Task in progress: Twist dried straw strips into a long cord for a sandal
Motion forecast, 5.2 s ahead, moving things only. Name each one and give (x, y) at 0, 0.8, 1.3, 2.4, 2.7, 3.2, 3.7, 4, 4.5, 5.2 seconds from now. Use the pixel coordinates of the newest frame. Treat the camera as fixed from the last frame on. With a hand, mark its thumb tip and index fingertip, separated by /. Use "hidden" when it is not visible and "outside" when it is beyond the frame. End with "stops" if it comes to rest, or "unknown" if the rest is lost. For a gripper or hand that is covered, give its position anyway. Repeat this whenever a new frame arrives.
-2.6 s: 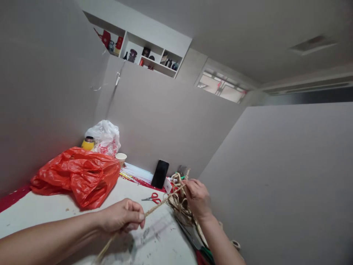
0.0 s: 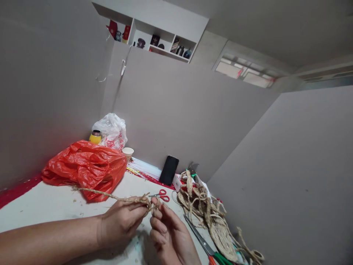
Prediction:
twisted straw cord: (141, 199) (148, 208) (147, 215) (152, 223) (152, 217) (147, 204) (145, 193) (145, 195) stops
left hand: (143, 217)/(154, 218) (144, 227)/(156, 227) (138, 233)/(143, 232) (153, 225)/(151, 236) (152, 221)/(147, 229) (151, 197)/(150, 201) (146, 187)/(148, 190) (145, 187)/(147, 190) (146, 188)/(147, 190) (152, 187)/(149, 189)
right hand: (162, 206)/(156, 204) (153, 216)/(150, 219) (155, 225)/(155, 224) (162, 208)/(165, 211) (162, 203)/(164, 206) (152, 181)/(154, 183) unknown

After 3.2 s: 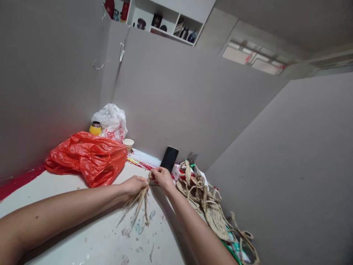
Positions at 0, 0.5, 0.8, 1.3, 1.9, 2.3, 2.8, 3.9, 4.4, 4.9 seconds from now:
twisted straw cord: (146, 191) (145, 181) (145, 183) (144, 185) (146, 185) (146, 184) (146, 185) (147, 184) (147, 185) (147, 176)
left hand: (150, 185)/(149, 189) (145, 176)/(147, 179) (145, 176)/(146, 179) (146, 177)/(147, 178) (151, 176)/(148, 178) (151, 176)/(148, 180) (151, 177)/(147, 178) (151, 179)/(145, 180) (149, 179)/(146, 180) (151, 178)/(145, 175)

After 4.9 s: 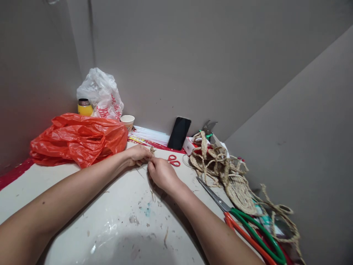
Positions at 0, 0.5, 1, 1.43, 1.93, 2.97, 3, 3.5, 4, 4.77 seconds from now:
right hand: (149, 166)/(149, 171) (153, 151)/(154, 158) (152, 158)/(156, 163) (152, 159)/(155, 162) (152, 159)/(155, 162) (152, 159)/(154, 164) (152, 160)/(154, 165) (156, 163)/(159, 167) (149, 167)/(149, 173) (151, 153)/(153, 163)

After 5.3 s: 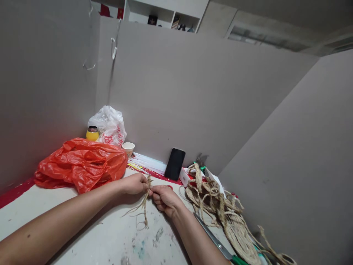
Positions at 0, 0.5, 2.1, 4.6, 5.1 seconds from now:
twisted straw cord: (148, 193) (148, 185) (146, 195) stops
red plastic bag: (83, 164) (83, 164) (93, 176) (88, 177) (86, 181)
left hand: (147, 188)/(146, 193) (151, 218)/(153, 218) (91, 182)/(91, 185) (83, 147)/(80, 151) (84, 161)/(85, 159)

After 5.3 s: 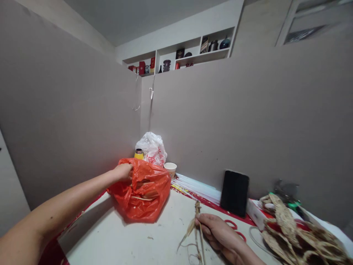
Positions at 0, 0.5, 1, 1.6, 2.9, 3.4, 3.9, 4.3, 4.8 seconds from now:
red plastic bag: (141, 191) (139, 191) (139, 191) (139, 191) (143, 174) (137, 175) stops
wide dried husk strip: hidden (128, 161) (122, 168) (119, 263) (119, 263) (119, 263) (148, 249) (177, 225) (182, 227)
left hand: (136, 181)/(135, 177) (132, 160)/(129, 161) (115, 168)/(113, 170) (115, 211)/(128, 202) (144, 171)/(140, 169) (148, 218)/(149, 212) (154, 234)/(152, 229) (153, 199)/(152, 197) (176, 217)/(176, 215)

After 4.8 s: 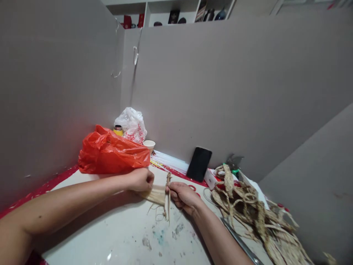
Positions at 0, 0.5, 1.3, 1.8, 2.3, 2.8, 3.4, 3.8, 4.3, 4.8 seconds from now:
twisted straw cord: (168, 191) (168, 191) (168, 189) (169, 190) (167, 190) (169, 183) (169, 182) (170, 181) (170, 189) (168, 190)
wide dried husk strip: (154, 195) (145, 191) (144, 195) (150, 204) (155, 207) (174, 209) (170, 209) (170, 212) (153, 182) (101, 213)
left hand: (150, 188)/(150, 187) (156, 177)/(151, 174) (154, 173)/(149, 172) (168, 187)/(166, 182) (165, 187)/(170, 189) (167, 182)/(165, 178) (164, 184)/(163, 178) (165, 186)/(166, 177) (158, 162)/(161, 153) unknown
right hand: (167, 184)/(168, 190) (167, 184)/(168, 190) (168, 183)/(169, 189) (167, 182)/(173, 189) stops

